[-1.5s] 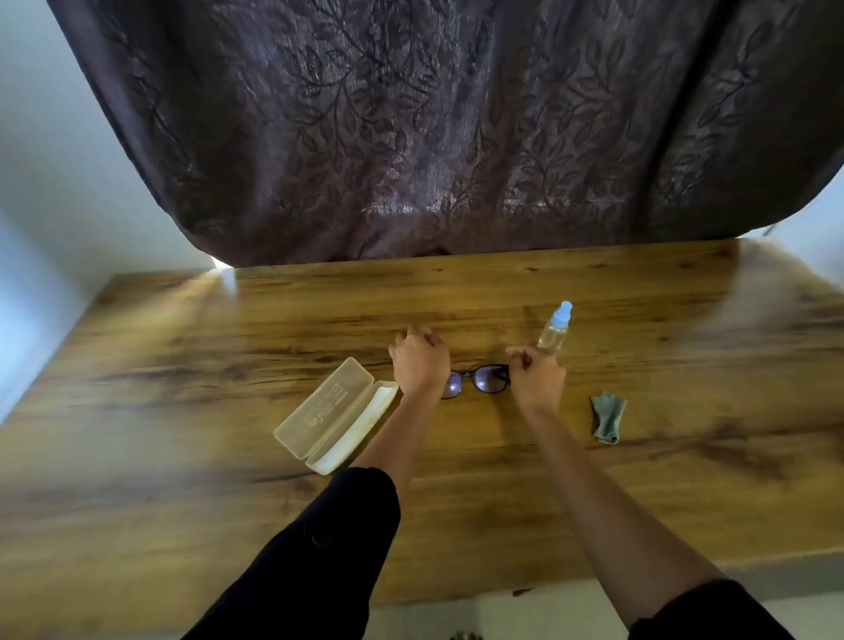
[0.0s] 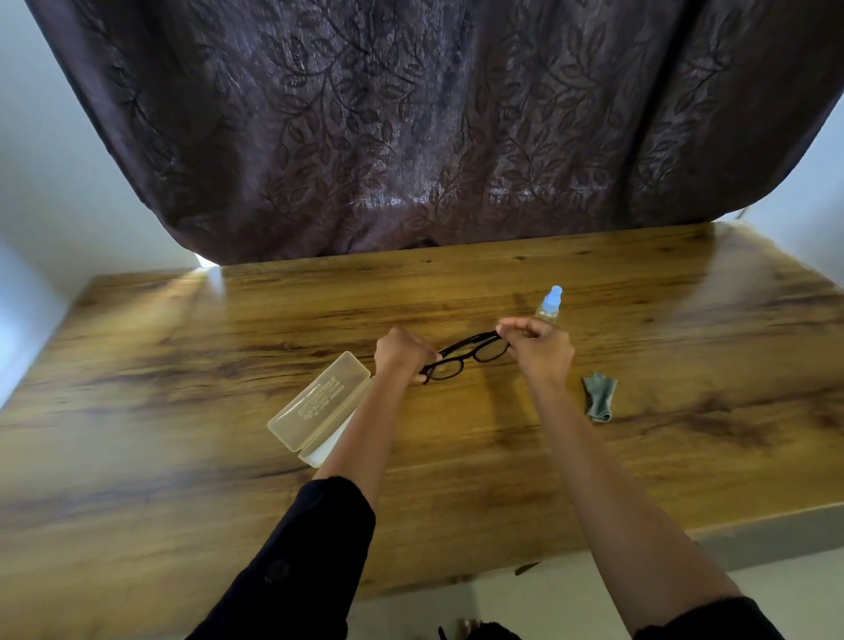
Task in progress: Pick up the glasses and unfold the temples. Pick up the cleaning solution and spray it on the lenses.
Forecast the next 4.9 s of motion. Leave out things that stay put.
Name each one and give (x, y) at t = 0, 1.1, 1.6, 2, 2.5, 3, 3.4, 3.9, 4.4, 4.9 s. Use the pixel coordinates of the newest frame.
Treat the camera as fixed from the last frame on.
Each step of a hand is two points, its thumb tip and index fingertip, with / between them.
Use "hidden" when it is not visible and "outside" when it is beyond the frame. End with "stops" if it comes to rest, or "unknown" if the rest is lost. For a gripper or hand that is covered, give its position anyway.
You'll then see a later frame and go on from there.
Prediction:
black-framed eyeglasses: (467, 356) (459, 356) (467, 352) (478, 348) (484, 339) (467, 312) (470, 278) (486, 271) (488, 260) (492, 260)
small clear spray bottle with blue top: (549, 309) (549, 309) (549, 309) (549, 309) (549, 309) (549, 309) (549, 309) (565, 297) (571, 286) (573, 264)
left hand: (441, 356)/(434, 355) (411, 323)/(412, 332) (421, 321)/(415, 327) (425, 321)/(413, 323) (440, 343)/(441, 345) (424, 320)/(427, 340) (429, 297)/(432, 316) (448, 288)/(449, 304) (452, 281)/(452, 296) (455, 276)/(455, 293)
right hand: (496, 325)/(501, 319) (500, 341)/(497, 334) (505, 327)/(506, 328) (521, 317)/(524, 319) (519, 305)/(522, 311) (516, 280)/(514, 290) (560, 279)/(578, 261) (534, 319)/(566, 287) (535, 291)/(545, 278) (518, 287)/(519, 254)

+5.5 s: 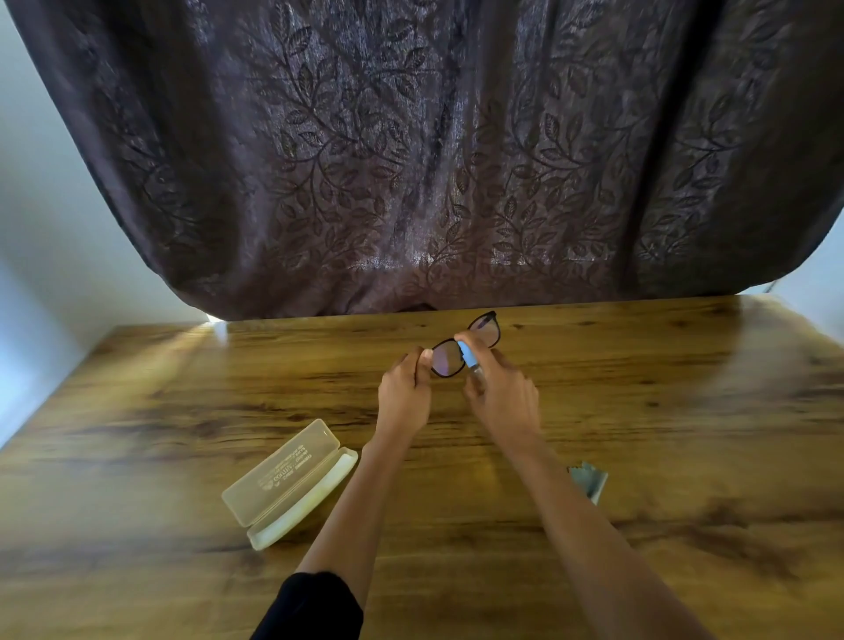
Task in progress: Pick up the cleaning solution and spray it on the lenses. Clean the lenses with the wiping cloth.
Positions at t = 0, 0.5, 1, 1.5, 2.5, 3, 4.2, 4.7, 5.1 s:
black-framed eyeglasses: (467, 338) (463, 340) (458, 342) (462, 347) (458, 348) (457, 353) (455, 368) (439, 394) (431, 405)
small clear spray bottle with blue top: (475, 367) (466, 368) (505, 349) (501, 356) (522, 353) (528, 391) (518, 406) stops
small grey-green wiping cloth: (589, 482) (589, 482) (589, 482) (589, 482) (589, 482) (589, 482) (589, 482) (581, 480) (569, 492)
left hand: (425, 349)/(430, 374) (422, 349)/(429, 372) (417, 349)/(423, 375) (417, 352)/(428, 373) (417, 353)/(426, 370) (416, 358)/(422, 385) (411, 374)/(413, 403) (394, 399)/(402, 432) (384, 407)/(390, 441)
right hand: (472, 376)/(464, 329) (468, 381)/(458, 333) (492, 350)/(510, 299) (490, 367)/(497, 315) (509, 356)/(530, 325) (516, 395)/(539, 373) (541, 435)/(564, 409) (562, 499)/(577, 472) (574, 506)/(571, 491)

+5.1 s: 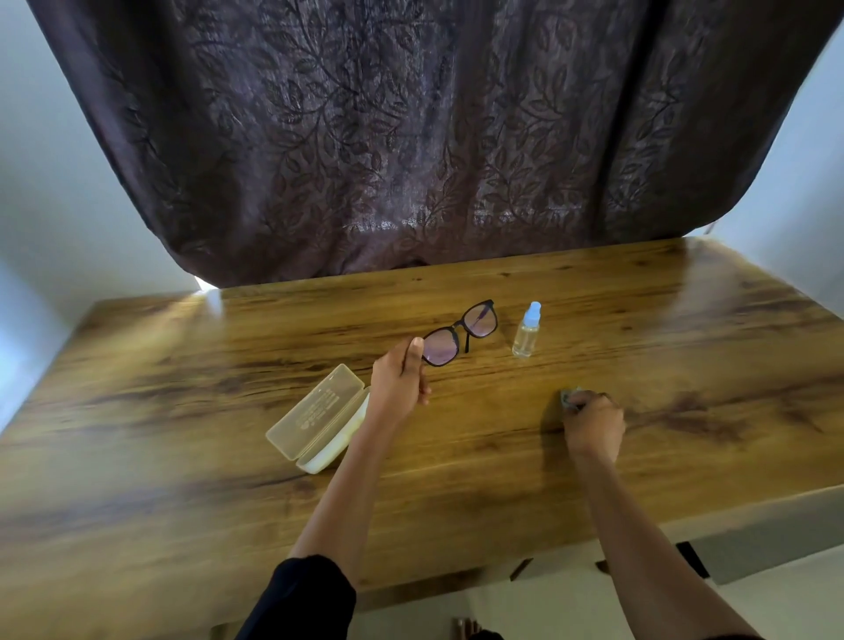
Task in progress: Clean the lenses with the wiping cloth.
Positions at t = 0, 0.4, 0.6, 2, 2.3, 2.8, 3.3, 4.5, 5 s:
black-framed eyeglasses: (460, 329) (460, 324) (454, 325) (452, 322) (452, 324) (454, 323) (452, 319) (445, 318) (446, 314)
small grey-green wiping cloth: (570, 400) (489, 323) (436, 334) (422, 329) (442, 324) (428, 330) (425, 328) (424, 321) (414, 320)
left hand: (418, 336)/(426, 364) (418, 332)/(423, 363) (414, 332)/(432, 355) (406, 330)/(428, 347) (408, 329)/(423, 355) (409, 328)/(430, 349) (407, 326)/(431, 342) (396, 322)/(407, 347) (396, 320)/(418, 337)
right hand: (575, 410)/(571, 400) (490, 334)/(492, 313) (449, 346)/(442, 323) (421, 359)/(417, 337) (447, 339)/(443, 322) (425, 344)/(423, 331) (420, 349)/(418, 334) (421, 341)/(420, 324) (408, 338)/(407, 322)

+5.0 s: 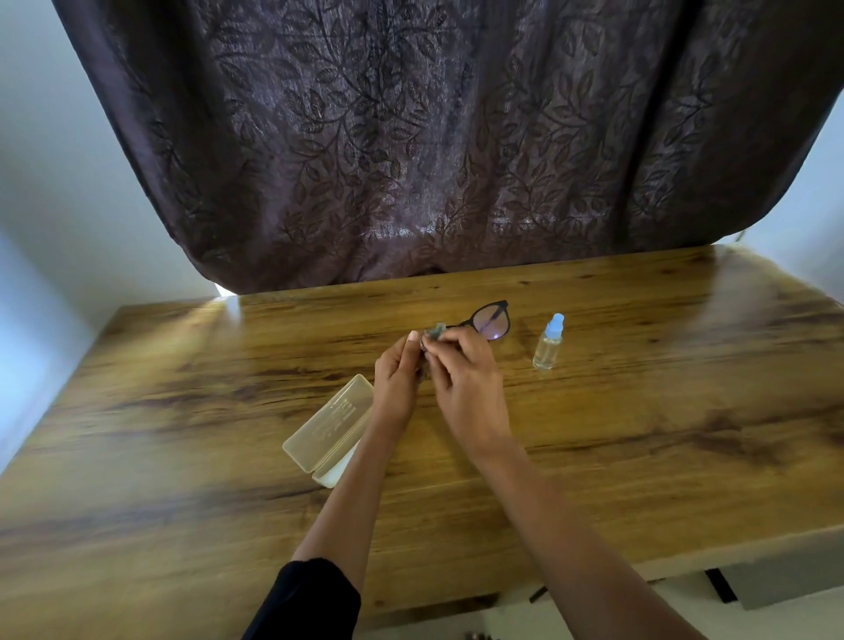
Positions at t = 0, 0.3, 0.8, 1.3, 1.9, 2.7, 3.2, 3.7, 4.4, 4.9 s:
small grey-green wiping cloth: (434, 334) (450, 327) (437, 334) (469, 325) (496, 309) (490, 317) (499, 317) stops
left hand: (416, 333)/(438, 351) (416, 328)/(431, 359) (417, 334)/(441, 349) (413, 325)/(422, 358) (407, 325)/(431, 338) (409, 323)/(422, 352) (411, 322)/(424, 353) (411, 323)/(417, 357) (406, 322)/(414, 348) (403, 324)/(403, 353)
right hand: (429, 353)/(427, 336) (445, 342)/(444, 327) (431, 358)/(430, 337) (477, 334)/(475, 315) (496, 320)/(497, 303) (495, 320)/(494, 305) (507, 320)/(504, 304) (497, 321)/(494, 308) (495, 326)/(493, 315) (501, 322)/(500, 311)

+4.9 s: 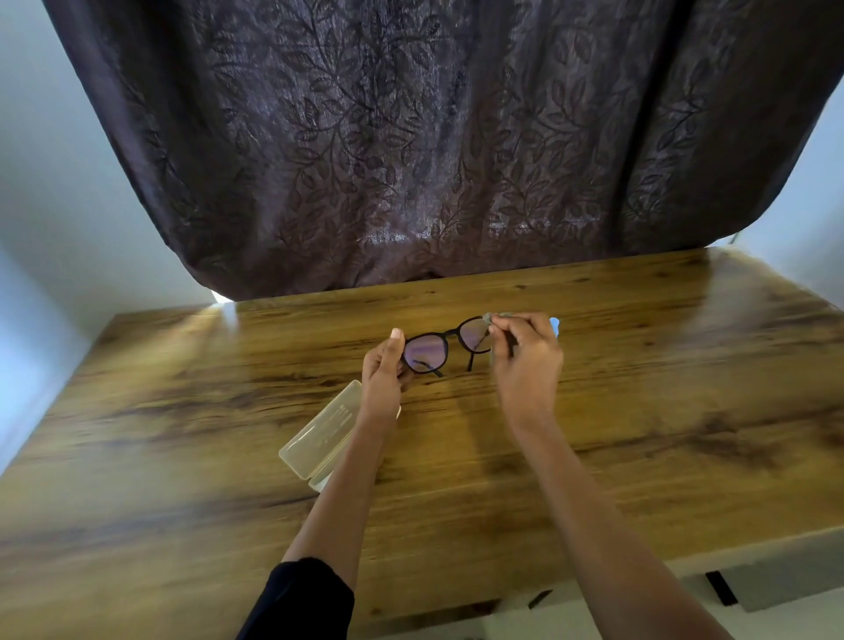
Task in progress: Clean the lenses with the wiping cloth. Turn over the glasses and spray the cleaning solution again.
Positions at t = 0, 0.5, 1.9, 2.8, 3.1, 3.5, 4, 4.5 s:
black-framed eyeglasses: (451, 338) (452, 338) (453, 339) (444, 328) (445, 329) (444, 323) (419, 288) (397, 284)
small grey-green wiping cloth: (492, 322) (484, 322) (464, 329) (524, 348) (531, 404) (528, 419) (531, 424) (535, 429)
left hand: (398, 330)/(399, 359) (400, 328)/(401, 356) (403, 326)/(412, 358) (390, 330)/(396, 365) (392, 335)/(416, 368) (392, 331)/(409, 362) (376, 314)/(398, 343) (393, 323)/(419, 347)
right hand: (496, 327)/(495, 316) (484, 330)/(485, 318) (464, 339)/(464, 326) (530, 339)/(533, 324) (537, 398)/(534, 384) (530, 423)/(531, 399) (483, 367)/(476, 375) (510, 314)/(495, 311)

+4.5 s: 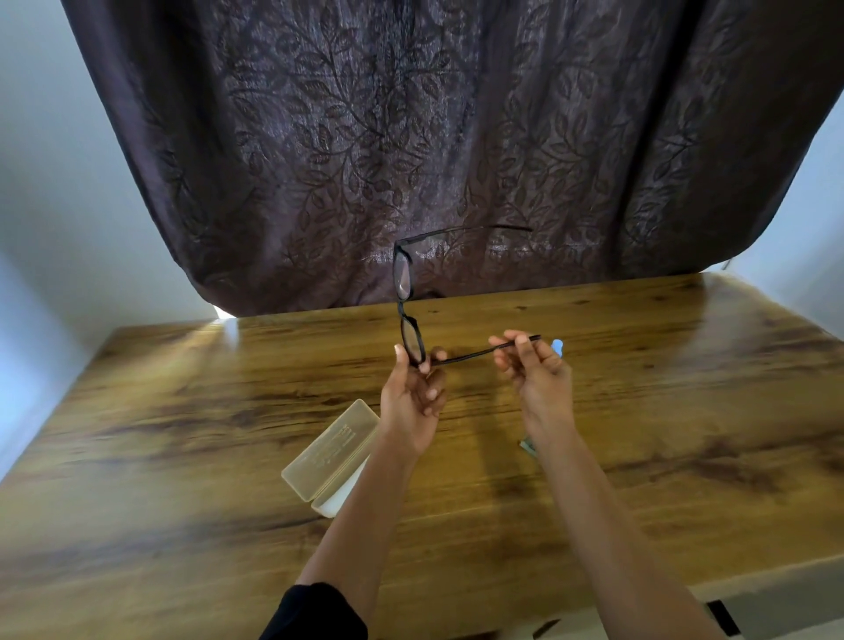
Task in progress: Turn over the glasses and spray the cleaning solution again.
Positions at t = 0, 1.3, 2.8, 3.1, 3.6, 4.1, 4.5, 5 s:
black-framed eyeglasses: (406, 305) (479, 387) (474, 347) (475, 348) (477, 346) (486, 336) stops
small clear spray bottle with blue top: (555, 352) (555, 352) (555, 352) (556, 360) (564, 349) (575, 324) (542, 332) (517, 342)
left hand: (402, 343)/(429, 367) (424, 366)/(442, 369) (429, 341)/(434, 367) (429, 343)/(436, 368) (434, 342)/(440, 366) (444, 334)/(452, 358) stops
right hand: (517, 336)/(502, 333) (561, 294)/(555, 291) (562, 356)/(581, 332) (543, 377)/(569, 348) (542, 357)/(551, 347) (539, 330)/(554, 291) (503, 340)/(505, 304) (491, 363)/(482, 320)

